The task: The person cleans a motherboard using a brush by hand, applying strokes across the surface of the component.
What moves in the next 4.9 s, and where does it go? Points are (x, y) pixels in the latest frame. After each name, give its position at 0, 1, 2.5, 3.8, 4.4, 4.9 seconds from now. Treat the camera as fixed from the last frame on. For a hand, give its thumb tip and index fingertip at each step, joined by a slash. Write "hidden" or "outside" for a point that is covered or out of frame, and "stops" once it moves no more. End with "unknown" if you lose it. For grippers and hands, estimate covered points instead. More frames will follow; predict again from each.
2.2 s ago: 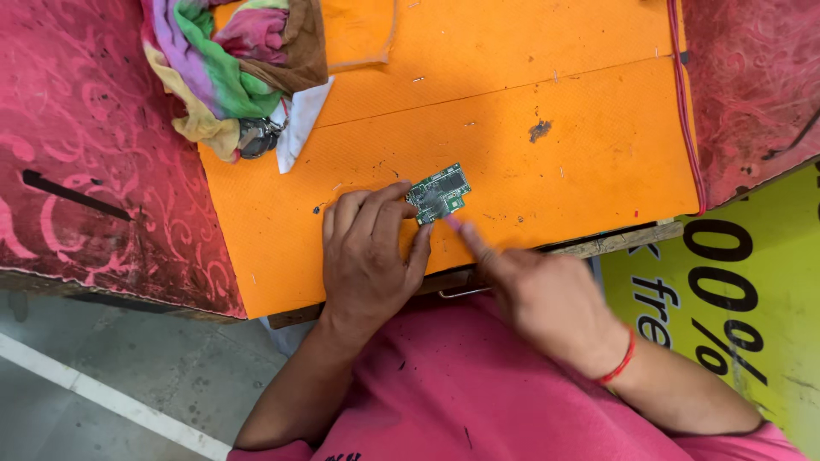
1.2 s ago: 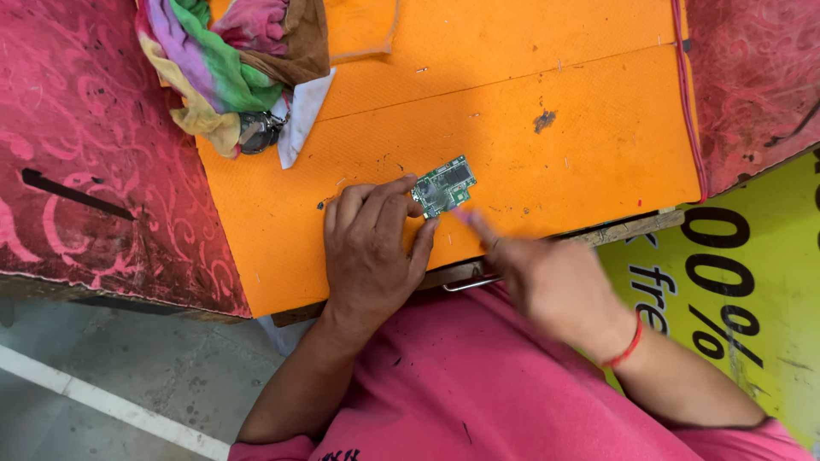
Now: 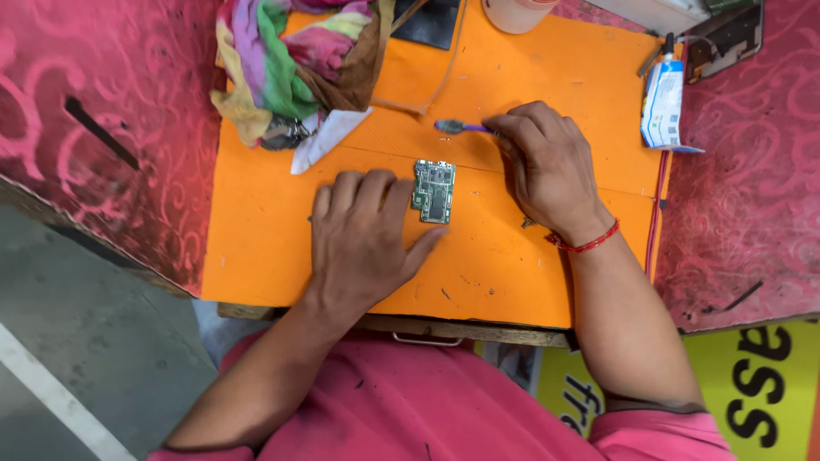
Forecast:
small green circuit board: (434, 191) (416, 190) (417, 191) (411, 194) (425, 196) (422, 196)
purple and teal toothbrush: (480, 128) (465, 184) (445, 163) (455, 201) (430, 221) (422, 234)
left hand: (432, 234)/(411, 187) (404, 240)/(387, 238) (407, 246)/(394, 222) (397, 243)/(393, 211) (400, 247)/(398, 226) (399, 251)/(400, 226)
right hand: (500, 142)/(494, 126) (475, 196)/(452, 186) (454, 176)/(432, 172) (472, 219)/(453, 202) (451, 275)/(445, 220) (454, 298)/(427, 229)

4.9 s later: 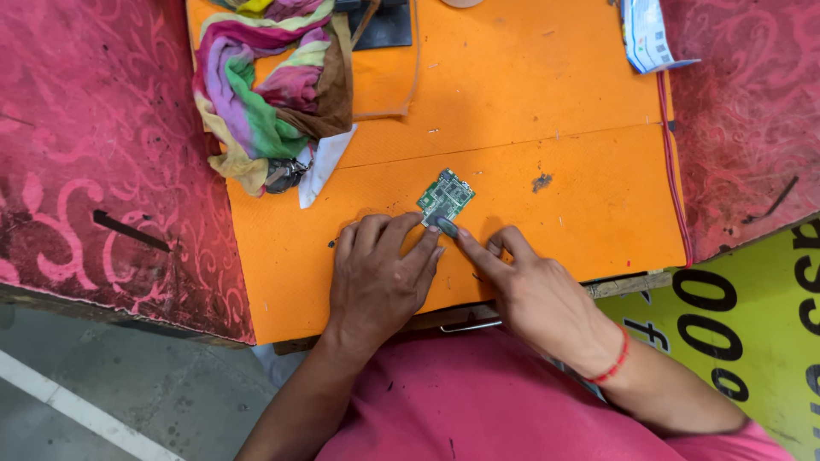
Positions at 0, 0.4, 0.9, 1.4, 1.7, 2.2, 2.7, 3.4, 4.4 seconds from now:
purple and teal toothbrush: (455, 232) (452, 221) (463, 208) (460, 205) (453, 206) (479, 193) (467, 189) (457, 183) (471, 167)
left hand: (438, 255)/(433, 232) (436, 256)/(430, 237) (433, 253)/(418, 250) (443, 250)/(421, 228) (448, 240)/(425, 201) (432, 237)/(425, 220) (433, 244)/(431, 227) (451, 248)/(430, 226) (449, 255)/(427, 229)
right hand: (500, 283)/(458, 226) (481, 275)/(449, 226) (488, 279)/(458, 220) (484, 258)/(460, 207) (496, 241)/(463, 203) (494, 194)/(450, 197) (482, 188)/(464, 193) (465, 194)/(443, 196) (487, 181)/(470, 182)

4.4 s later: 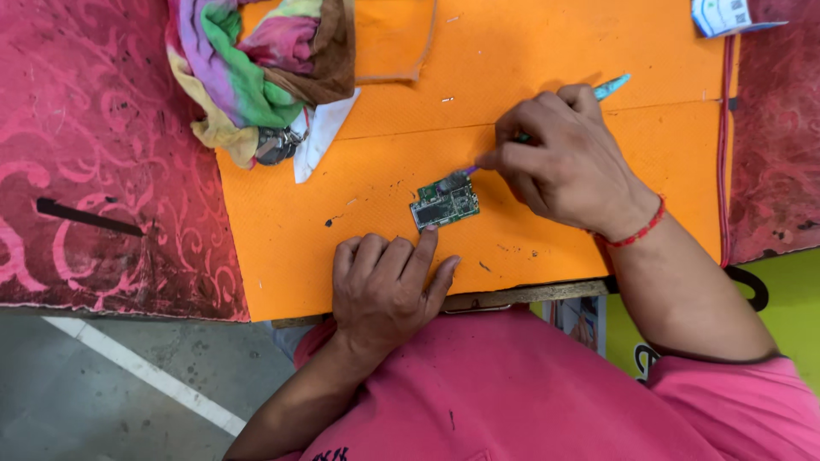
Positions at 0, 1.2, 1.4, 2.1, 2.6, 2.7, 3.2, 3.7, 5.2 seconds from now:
small green circuit board: (445, 202) (453, 209) (445, 213) (444, 220) (437, 207) stops
purple and teal toothbrush: (484, 163) (486, 195) (486, 184) (470, 189) (468, 191) (464, 185) (458, 173) (474, 176) (485, 181)
left hand: (452, 263)/(429, 234) (463, 273)/(437, 239) (458, 277)/(433, 245) (458, 283)/(434, 262) (449, 269)/(427, 238) stops
right hand: (502, 180)/(482, 181) (503, 206)/(487, 203) (515, 194)/(493, 187) (492, 189)/(471, 188) (478, 201)/(455, 204) (479, 185)/(458, 185) (474, 190)/(453, 194) (493, 187)/(473, 189) (504, 188)/(484, 194)

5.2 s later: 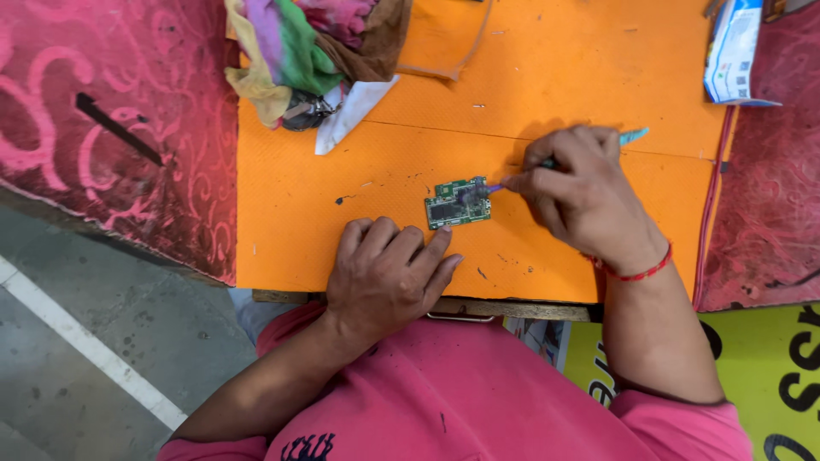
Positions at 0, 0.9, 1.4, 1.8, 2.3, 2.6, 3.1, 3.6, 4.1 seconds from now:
purple and teal toothbrush: (502, 186) (497, 175) (496, 177) (474, 203) (483, 185) (496, 172) (498, 181) (495, 211) (574, 166)
left hand: (455, 261)/(441, 234) (454, 261)/(445, 235) (455, 261)/(446, 234) (458, 261)/(449, 233) (454, 258)/(443, 231) (452, 263)/(441, 236) (453, 264)/(441, 238) (450, 265)/(438, 235) (451, 259)/(444, 213)
right hand: (518, 196)/(500, 197) (525, 197)/(508, 188) (520, 212)/(501, 190) (515, 211)/(496, 195) (515, 202)/(500, 188) (507, 203)/(497, 190) (518, 204)/(504, 200) (524, 208)/(504, 210) (582, 177)/(586, 157)

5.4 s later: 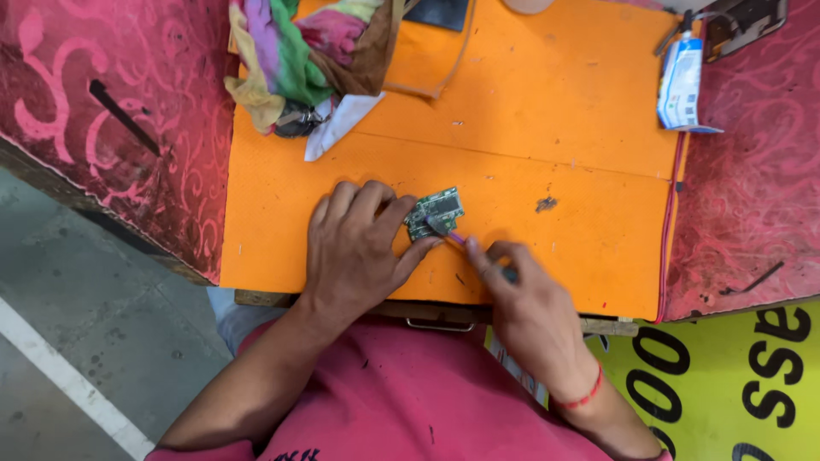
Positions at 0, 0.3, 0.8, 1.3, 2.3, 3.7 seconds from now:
purple and teal toothbrush: (456, 238) (444, 222) (436, 247) (432, 205) (468, 219) (465, 225)
left hand: (433, 243)/(410, 202) (427, 248)/(411, 201) (420, 243)/(404, 198) (420, 246)/(407, 200) (417, 250)/(406, 205) (413, 254)/(402, 210)
right hand: (507, 288)/(473, 235) (486, 286)/(454, 229) (456, 302)/(440, 246) (452, 275)/(442, 230) (475, 281)/(461, 232) (474, 290)/(456, 237)

